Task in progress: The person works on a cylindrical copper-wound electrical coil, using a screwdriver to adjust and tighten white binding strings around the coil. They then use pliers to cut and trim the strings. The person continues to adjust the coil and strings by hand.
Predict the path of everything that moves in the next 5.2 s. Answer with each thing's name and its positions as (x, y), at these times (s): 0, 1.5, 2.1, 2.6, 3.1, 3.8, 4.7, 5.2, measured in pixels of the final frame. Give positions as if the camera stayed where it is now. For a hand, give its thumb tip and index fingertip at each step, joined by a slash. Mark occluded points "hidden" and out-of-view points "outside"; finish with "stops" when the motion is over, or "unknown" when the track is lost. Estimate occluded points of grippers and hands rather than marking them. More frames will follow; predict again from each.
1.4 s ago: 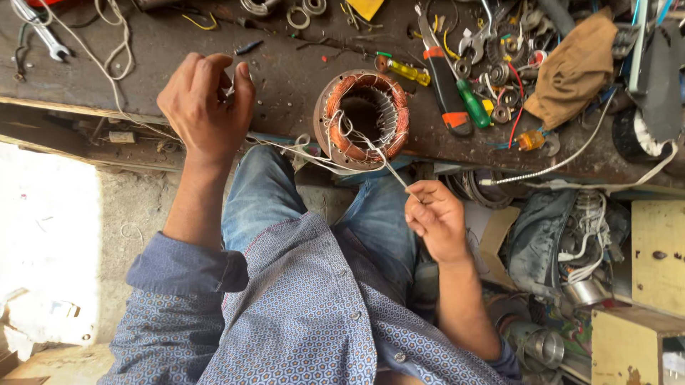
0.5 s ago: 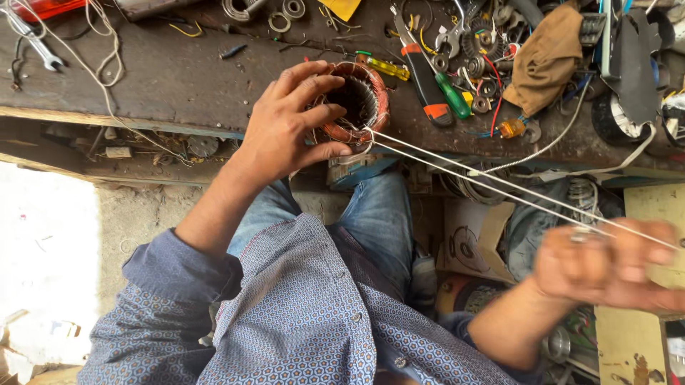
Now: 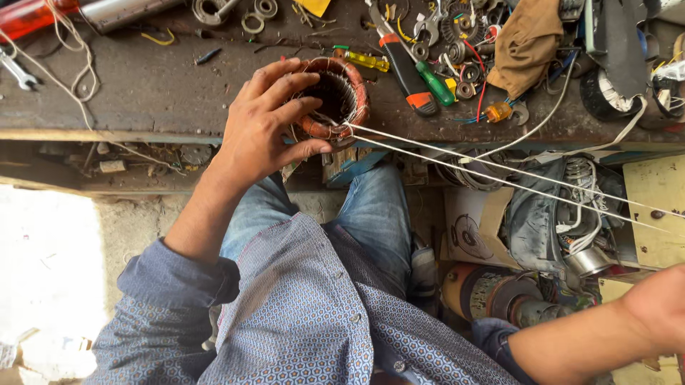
orange and black utility knife: (404, 66) (402, 66) (470, 115) (388, 188) (381, 195) (375, 192) (351, 171) (348, 170)
white binding string: (492, 174) (331, 194) (331, 194) (339, 187) (343, 183) (340, 180) (330, 183) (330, 181)
left hand: (332, 150)/(318, 102) (342, 107)/(334, 103) (350, 128)/(356, 117) (349, 130)/(343, 115) (348, 133)/(345, 121) (344, 139)/(349, 125) (339, 150)/(348, 120) (338, 148)/(347, 119)
right hand: outside (407, 107)/(428, 84) (467, 166)/(449, 148) (386, 207)/(384, 198) (378, 217)/(376, 202) (372, 211)/(368, 196) (340, 198)/(364, 160) (339, 201)/(361, 164)

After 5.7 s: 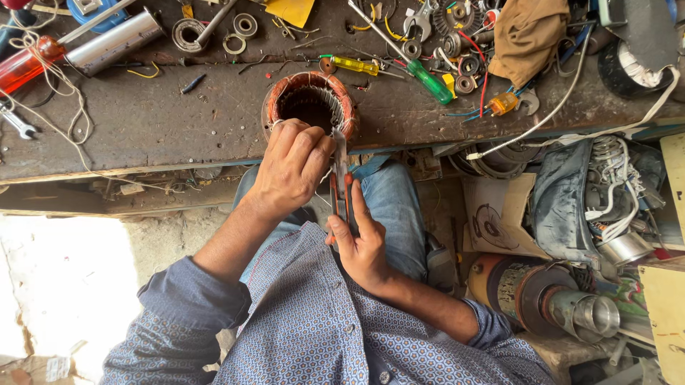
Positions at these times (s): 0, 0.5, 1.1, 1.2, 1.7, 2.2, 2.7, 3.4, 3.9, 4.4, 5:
orange and black utility knife: (341, 192) (341, 191) (341, 197) (342, 199) (386, 196) (404, 95) stops
white binding string: (324, 197) (324, 197) (324, 189) (324, 189) (334, 190) (334, 190) (322, 192) (325, 191) (369, 125) (281, 162) (308, 230)
left hand: (330, 160)/(332, 137) (328, 157)/(331, 135) (327, 152)/(332, 134) (324, 151)/(329, 135) (324, 152)/(319, 136) (232, 157)/(214, 148) (133, 113)/(121, 110) (135, 116)/(123, 108) stops
right hand: (334, 219)/(354, 179) (335, 220)/(356, 181) (334, 224)/(355, 182) (336, 227)/(355, 185) (373, 221)/(397, 186) (396, 121)/(409, 99) (336, 158)/(344, 159) (327, 156)/(333, 150) (416, 118)/(431, 106) (422, 187)/(419, 172) (343, 220)/(341, 223)

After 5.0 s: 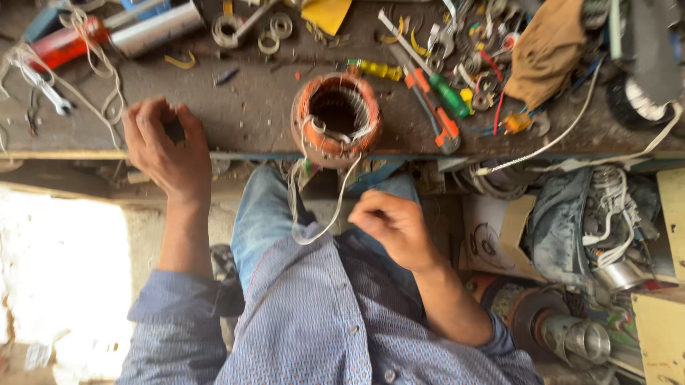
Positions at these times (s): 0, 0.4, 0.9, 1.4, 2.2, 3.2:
white binding string: (326, 225) (335, 169) (331, 170) (389, 160) (359, 183) (357, 188)
left hand: (177, 99)/(162, 95) (178, 98)/(162, 94) (179, 98)/(165, 94) (179, 99)/(172, 100) (358, 168)/(338, 127) (356, 164)/(341, 127)
right hand: (361, 219)/(358, 221) (326, 196)/(320, 171) (339, 193)/(333, 172) (420, 168)/(403, 181) (411, 162)/(410, 195) (405, 161)/(394, 182)

